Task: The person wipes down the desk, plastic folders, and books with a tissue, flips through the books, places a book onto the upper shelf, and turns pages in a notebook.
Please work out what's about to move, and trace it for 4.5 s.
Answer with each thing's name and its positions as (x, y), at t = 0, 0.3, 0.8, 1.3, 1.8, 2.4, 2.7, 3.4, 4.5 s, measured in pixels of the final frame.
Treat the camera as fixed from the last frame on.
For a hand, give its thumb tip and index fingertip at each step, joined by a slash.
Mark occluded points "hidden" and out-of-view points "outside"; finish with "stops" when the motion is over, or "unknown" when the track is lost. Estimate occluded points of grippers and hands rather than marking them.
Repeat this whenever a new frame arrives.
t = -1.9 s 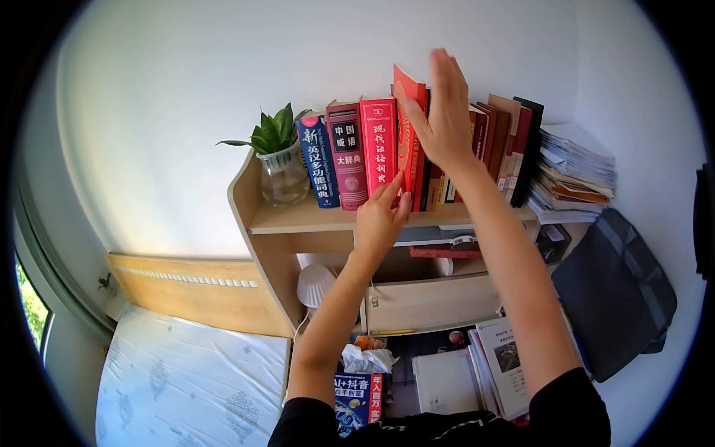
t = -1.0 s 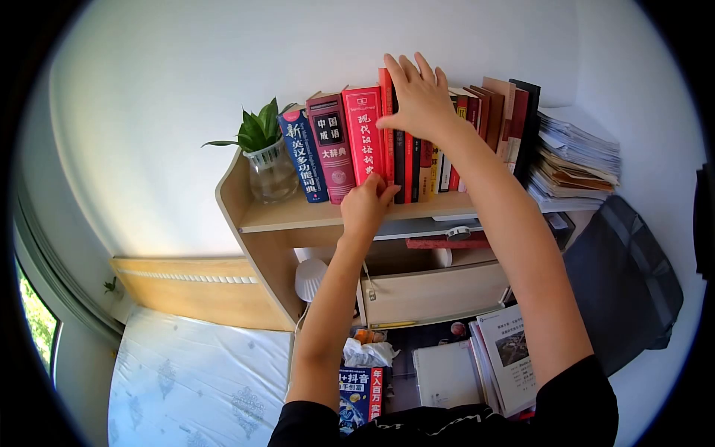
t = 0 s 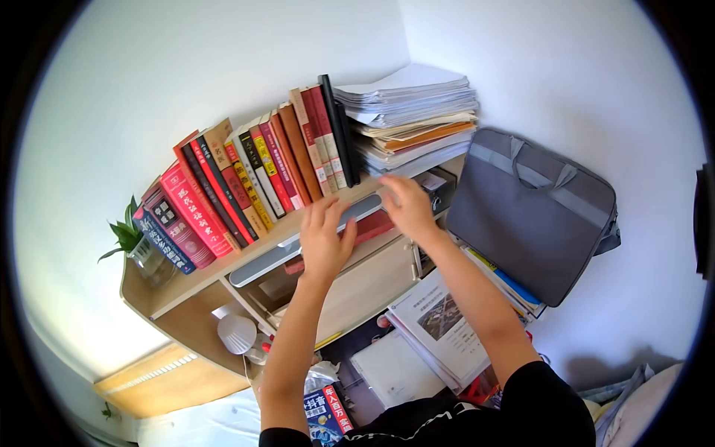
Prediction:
stack of white papers: (408, 96) (408, 96) (427, 91) (430, 87) (426, 82) (421, 79) (422, 79) (421, 79) (420, 115)
light blue notebook: hidden hidden hidden (414, 119) (401, 119) (398, 115) (397, 115) (401, 105) (399, 204)
left hand: (342, 225)/(337, 209) (393, 135)/(383, 100) (393, 126)/(405, 84) (393, 103)/(387, 67) (392, 93)/(381, 58) (389, 89)/(377, 55) (389, 90)/(377, 55) (389, 90)/(376, 59) (381, 263)/(378, 241)
right hand: (379, 198)/(378, 184) (444, 148)/(441, 139) (453, 135)/(449, 127) (455, 127)/(450, 123) (418, 122)/(414, 113) (423, 116)/(426, 110) (429, 113)/(429, 113) (430, 103)/(431, 101) (452, 181)/(443, 173)

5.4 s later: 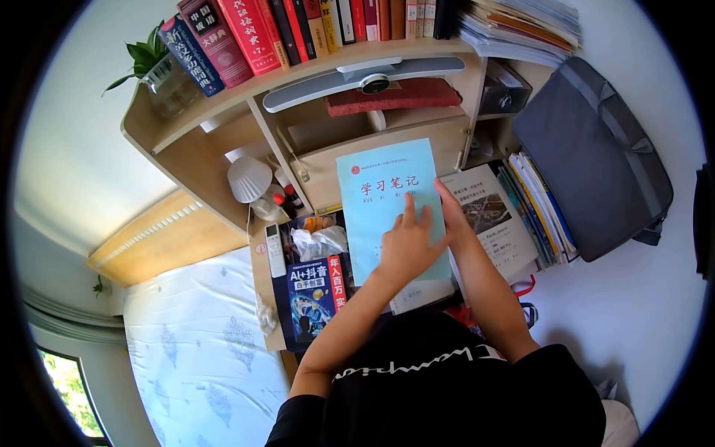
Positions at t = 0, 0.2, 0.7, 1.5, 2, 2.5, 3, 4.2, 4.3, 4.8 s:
light blue notebook: (393, 215) (402, 210) (404, 215) (424, 210) (429, 211) (431, 213) (420, 210) (409, 222) stops
left hand: (438, 233)/(422, 205) (365, 210)/(359, 196) (360, 209)/(372, 207) (380, 200)/(396, 198) (385, 199)/(401, 198) (394, 201)/(412, 201) (406, 202)/(424, 200) (394, 209)/(414, 209) stops
right hand: (437, 175)/(410, 178) (446, 173)/(422, 177) (448, 181)/(430, 183) (469, 189)/(451, 187) (475, 191)/(456, 189) (461, 188)/(445, 185) (446, 186)/(431, 185) (472, 197)/(460, 196) (475, 200)/(462, 199) (467, 190)/(452, 190)

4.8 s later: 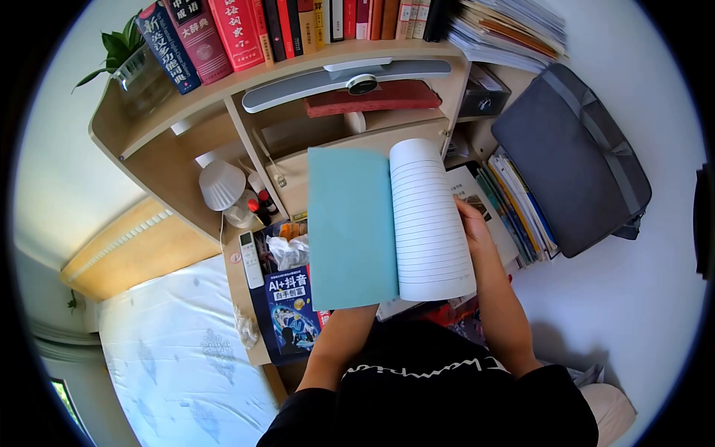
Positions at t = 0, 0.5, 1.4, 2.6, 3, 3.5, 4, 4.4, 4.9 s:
light blue notebook: (393, 226) (379, 227) (377, 231) (381, 231) (382, 231) (380, 232) (369, 222) (370, 239) (388, 236)
left hand: (378, 214)/(398, 213) (370, 213)/(389, 213) (374, 215)/(393, 216) (379, 218)/(397, 221) (379, 218)/(396, 222) (368, 212)/(372, 219) (321, 200)/(322, 215) (322, 226)/(332, 232) (359, 249)/(360, 232)
right hand: (454, 193)/(438, 194) (433, 188)/(417, 191) (439, 190)/(424, 190) (430, 192)/(413, 193) (427, 189)/(411, 190) (446, 200)/(430, 200) (430, 192)/(402, 196) (398, 232)/(391, 216) (418, 225)/(411, 214)

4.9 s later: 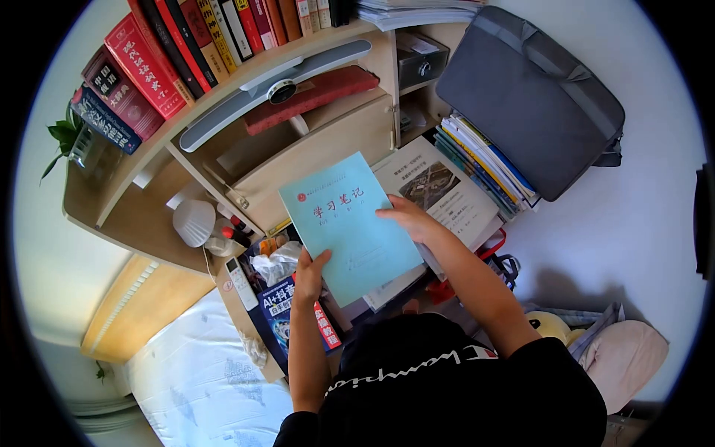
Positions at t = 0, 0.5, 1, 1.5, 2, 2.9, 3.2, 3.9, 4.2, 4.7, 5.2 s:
light blue notebook: (351, 228) (381, 212) (421, 181) (443, 165) (478, 80) (420, 189) stops
left hand: (327, 248)/(325, 231) (354, 232)/(350, 215) (400, 199)/(393, 185) (410, 173)/(407, 162) (441, 71)/(434, 54) (402, 205)/(392, 196) (402, 201)/(394, 195) (399, 195)/(404, 200) stops
right hand: (377, 210)/(369, 200) (418, 197)/(411, 187) (450, 171)/(444, 161) (479, 157)/(463, 145) (518, 93)/(503, 80) (446, 117)/(443, 107) outside outside outside outside outside

